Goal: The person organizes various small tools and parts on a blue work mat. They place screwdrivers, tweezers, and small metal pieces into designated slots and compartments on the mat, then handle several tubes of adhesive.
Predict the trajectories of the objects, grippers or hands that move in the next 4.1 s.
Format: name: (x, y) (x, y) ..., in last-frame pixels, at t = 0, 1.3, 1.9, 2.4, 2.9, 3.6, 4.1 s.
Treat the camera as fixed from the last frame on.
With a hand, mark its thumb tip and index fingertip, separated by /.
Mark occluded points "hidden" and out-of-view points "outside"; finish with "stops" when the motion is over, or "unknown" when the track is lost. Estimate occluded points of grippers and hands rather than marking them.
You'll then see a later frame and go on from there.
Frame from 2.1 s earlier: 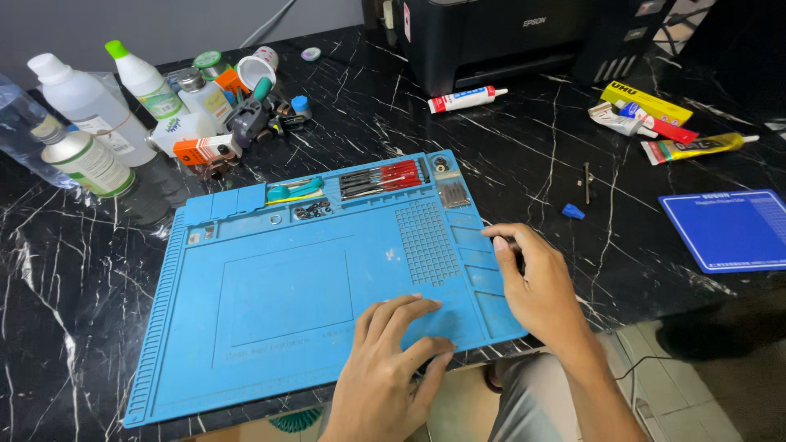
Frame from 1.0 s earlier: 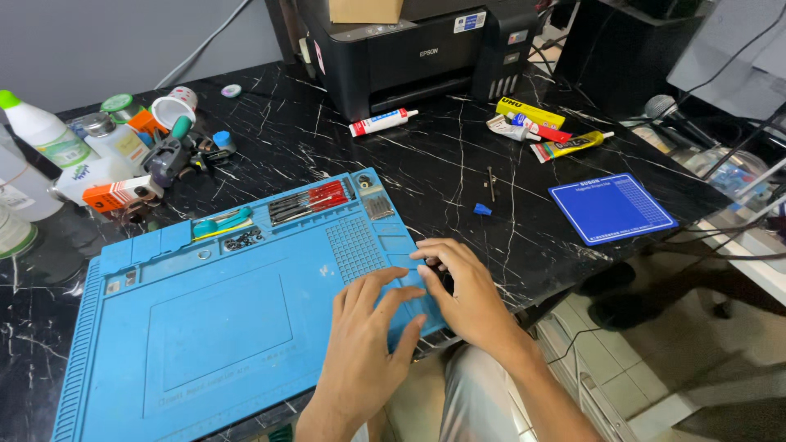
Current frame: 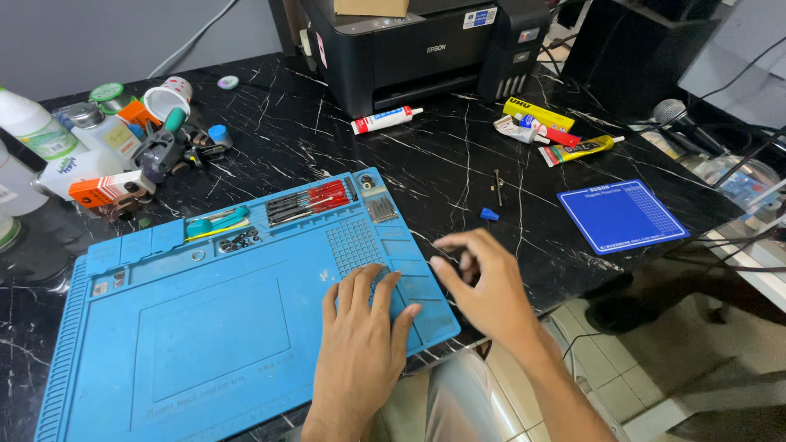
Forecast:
right hand: (437, 261)/(435, 246) (442, 251)/(450, 246) (445, 252)/(446, 252) (397, 236)/(393, 229) (396, 236)/(397, 235) stops

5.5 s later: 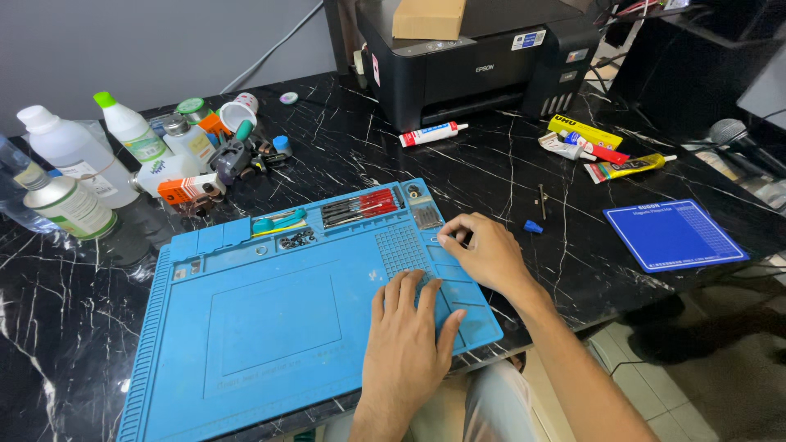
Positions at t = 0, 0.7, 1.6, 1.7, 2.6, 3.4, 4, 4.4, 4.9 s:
white glue tube with red ends and blue label: (431, 134) (431, 134) (431, 134) (431, 134) (431, 134) (423, 133) (430, 143) (424, 178) (494, 288)
left hand: (463, 310)/(438, 283) (463, 311)/(439, 284) (462, 312)/(438, 285) (463, 312)/(439, 284) (452, 304)/(430, 277) (404, 290)/(392, 272) (401, 289)/(390, 272) (399, 280)/(388, 262) (488, 312)/(490, 275)
right hand: (443, 240)/(441, 240) (442, 245)/(439, 241) (443, 242)/(440, 244) (443, 241)/(440, 243) (441, 250)/(441, 226) (426, 154)/(416, 123) (448, 153)/(433, 128) (441, 181)/(421, 178) (497, 304)/(474, 296)

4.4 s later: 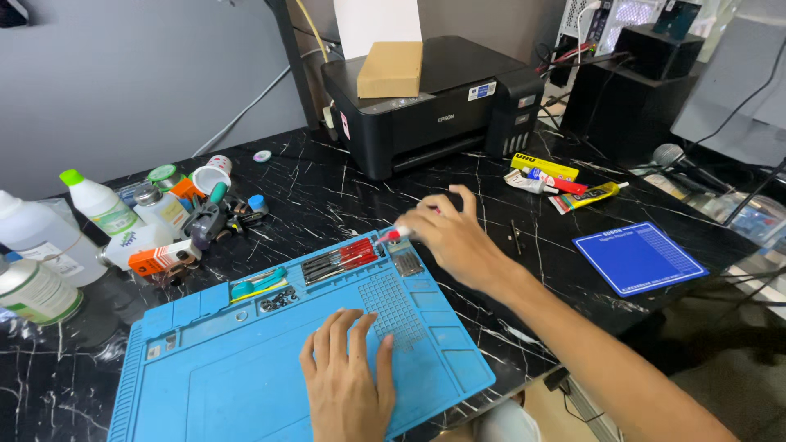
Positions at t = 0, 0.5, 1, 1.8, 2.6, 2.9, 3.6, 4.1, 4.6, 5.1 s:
white glue tube with red ends and blue label: (403, 231) (486, 343) (467, 333) (457, 344) (459, 357) (474, 368) (474, 368) (470, 345) (540, 307) (485, 296)
crumpled silver-white glue tube: (526, 183) (526, 183) (526, 183) (537, 190) (510, 352) (526, 351) (521, 351) (518, 341) (570, 316) (508, 284)
left hand: (389, 337)/(375, 319) (482, 364)/(479, 323) (474, 352)/(457, 330) (477, 356)/(458, 323) (494, 364)/(493, 340) (509, 380)/(512, 344) (521, 377)/(506, 370) (523, 357)/(502, 340) (580, 332)/(569, 320) (516, 294)/(513, 285)
right hand: (419, 230)/(399, 229) (490, 355)/(466, 349) (537, 204)/(547, 177) (544, 198)/(545, 187) (531, 359)/(522, 329) (552, 349)/(552, 319) (540, 359)/(518, 315) (536, 356)/(514, 315) (585, 334)/(569, 289) (594, 197)/(604, 182)

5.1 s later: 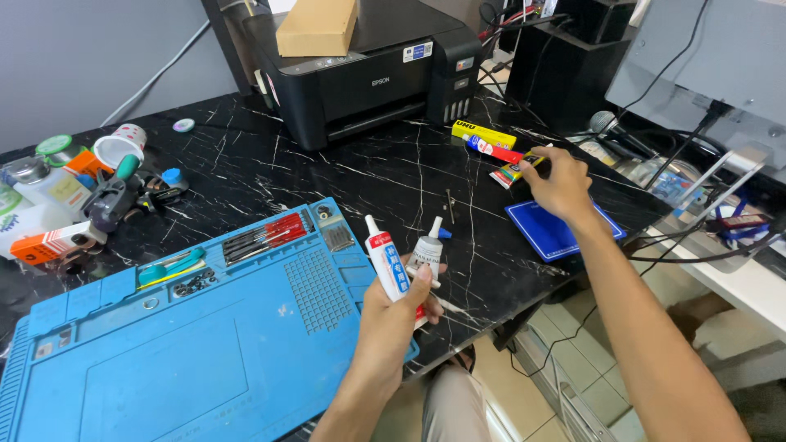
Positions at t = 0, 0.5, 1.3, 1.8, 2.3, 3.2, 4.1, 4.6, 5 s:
white glue tube with red ends and blue label: (392, 270) (396, 265) (339, 286) (300, 235) (207, 166) (165, 212) (184, 212) (151, 220) (176, 222)
crumpled silver-white glue tube: (426, 255) (428, 253) (385, 261) (350, 214) (261, 181) (250, 188) (229, 198) stops
red and blue glue tube: (495, 151) (490, 148) (424, 155) (355, 189) (284, 156) (285, 176) stops
yellow and black T-7000 glue tube: (516, 171) (516, 172) (459, 207) (394, 215) (317, 176) (290, 181) stops
yellow UHU glue box: (484, 135) (484, 135) (484, 135) (484, 135) (484, 135) (484, 135) (443, 138) (340, 176) (331, 188)
left hand: (430, 266)/(433, 256) (432, 259)/(430, 252) (383, 275)/(386, 266) (346, 225)/(337, 228) (242, 186)/(234, 185) (246, 194)/(192, 153) (373, 190)/(356, 176) (209, 223)/(187, 214) (168, 298)/(145, 287)
right hand: (522, 164)/(533, 149) (492, 160)/(519, 155) (448, 167)/(452, 162) (374, 181)/(382, 175) (296, 151)/(300, 143) (314, 164)/(316, 149) (457, 150)/(456, 132) (354, 186)/(351, 169) (337, 266)/(337, 245)

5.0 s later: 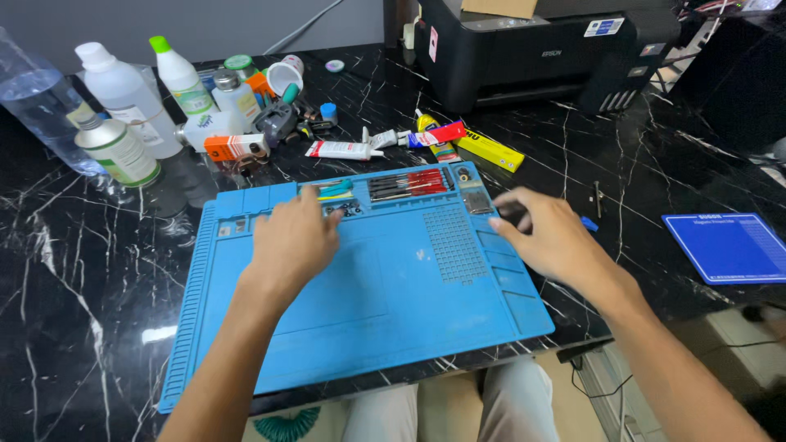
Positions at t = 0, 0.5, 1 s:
left hand: (336, 216)/(313, 202) (198, 326)/(175, 291) (140, 341)/(122, 305)
right hand: (501, 226)/(497, 207) (509, 259)/(508, 228) (468, 271)/(470, 245)

